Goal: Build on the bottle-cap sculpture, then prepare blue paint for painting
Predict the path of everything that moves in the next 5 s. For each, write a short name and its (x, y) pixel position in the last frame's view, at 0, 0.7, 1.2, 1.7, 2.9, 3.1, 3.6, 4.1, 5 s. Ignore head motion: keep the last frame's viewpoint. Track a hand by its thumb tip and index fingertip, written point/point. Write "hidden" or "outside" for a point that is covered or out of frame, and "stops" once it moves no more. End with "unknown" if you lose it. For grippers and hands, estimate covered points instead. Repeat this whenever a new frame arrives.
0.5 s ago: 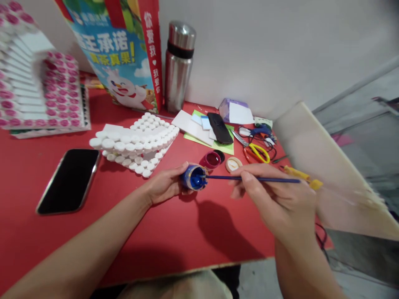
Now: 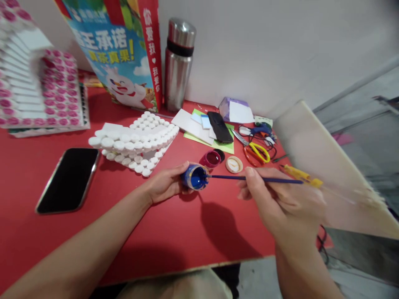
small jar of blue paint: (196, 177) (195, 176) (195, 176) (195, 176) (195, 176) (194, 177) (193, 172) (190, 171) (187, 172)
thin blue paintbrush: (253, 179) (251, 182) (263, 190) (254, 174) (256, 169) (257, 168) (265, 178) (237, 173) (242, 180)
left hand: (191, 162)/(204, 168) (191, 162)/(203, 169) (192, 161)/(205, 169) (191, 161)/(202, 169) (190, 162)/(202, 169) (189, 162)/(199, 169) (186, 159)/(199, 167) (184, 157)/(198, 167) (186, 166)/(196, 169)
right hand: (249, 171)/(244, 184) (246, 180)/(238, 180) (254, 188)/(245, 186) (253, 168)/(243, 174) unknown

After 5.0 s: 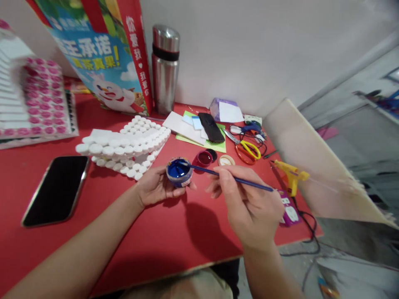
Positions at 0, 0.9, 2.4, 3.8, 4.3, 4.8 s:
thin blue paintbrush: (228, 177) (237, 175) (212, 163) stops
left hand: (178, 167)/(188, 170) (178, 163)/(190, 168) (175, 160)/(188, 165) (173, 165)/(184, 160) (173, 162)/(185, 161) (172, 157)/(183, 162)
right hand: (221, 176)/(214, 170) (241, 173)/(233, 173) (216, 175)/(207, 164) unknown

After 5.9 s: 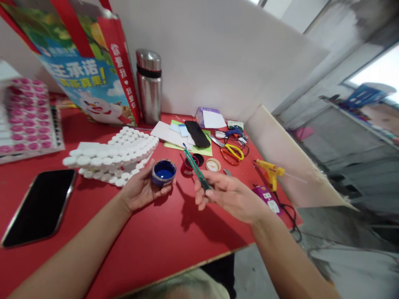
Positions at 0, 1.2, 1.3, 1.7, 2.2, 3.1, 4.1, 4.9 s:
small jar of blue paint: (164, 173) (163, 174) (165, 174) (171, 176) (172, 177) (172, 178) (170, 177) (171, 181)
slim green craft knife with black grip: (198, 171) (185, 181) (191, 178) (216, 189) (201, 183) (199, 180) (195, 182) (193, 184)
left hand: (156, 163)/(169, 167) (156, 163)/(169, 167) (158, 163)/(170, 169) (164, 168)/(175, 169) (165, 168)/(178, 174) (165, 169)/(176, 171) (163, 168)/(176, 173) (164, 170)/(178, 174)
right hand: (206, 193)/(197, 186) (196, 190)/(208, 206) (202, 189)/(210, 205) (220, 193)/(211, 185) (205, 187)/(200, 183) (203, 182)/(200, 188) (198, 185)/(198, 189) (194, 184)/(191, 186)

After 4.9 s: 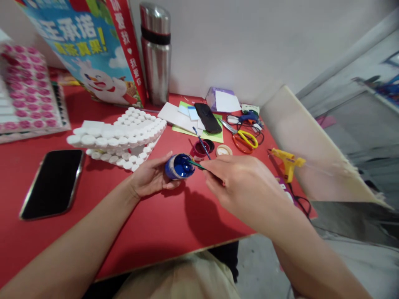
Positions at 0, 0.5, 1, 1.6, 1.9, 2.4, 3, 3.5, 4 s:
small jar of blue paint: (180, 167) (180, 165) (178, 165) (177, 166) (176, 167) (177, 166) (176, 166) (175, 169) (174, 172)
left hand: (173, 154)/(188, 159) (173, 152)/(188, 163) (173, 150)/(186, 164) (173, 150)/(187, 166) (173, 150)/(187, 166) (173, 149)/(186, 169) (172, 148)/(186, 167) (173, 148)/(184, 174) (175, 150)/(183, 177)
right hand: (207, 171)/(203, 173) (208, 176)/(206, 179) (212, 171)/(208, 173) (211, 169)/(207, 174) (208, 170)/(205, 174) (205, 176)/(200, 174) (210, 180)/(207, 182) (210, 173)/(203, 176) (204, 179)/(198, 179)

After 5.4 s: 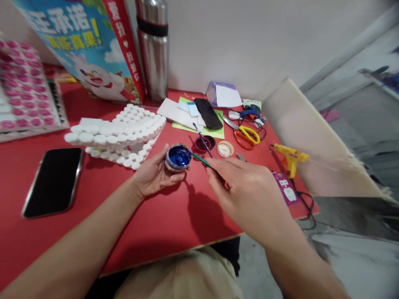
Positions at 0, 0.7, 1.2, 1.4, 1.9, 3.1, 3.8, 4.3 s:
slim green craft knife with black grip: (208, 166) (209, 169) (208, 172) (207, 172) (208, 172) hidden (221, 166) (227, 170)

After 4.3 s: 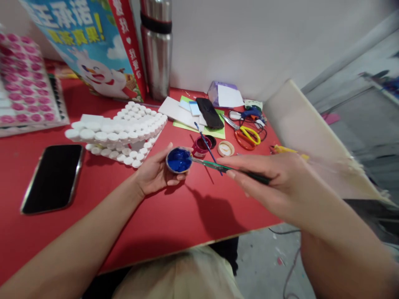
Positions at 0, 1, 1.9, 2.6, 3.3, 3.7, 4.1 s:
slim green craft knife with black grip: (229, 169) (206, 164) (213, 167) (213, 167) (207, 165) (205, 172) (217, 175)
left hand: (175, 146)/(191, 153) (172, 147)/(187, 156) (171, 144)/(184, 164) (176, 144)/(188, 168) stops
right hand: (235, 172)/(216, 165) (213, 174)/(204, 159) (217, 170)/(204, 160) (219, 168)/(205, 163) (217, 169)/(207, 169) (213, 177)/(207, 180) (225, 177)/(211, 175)

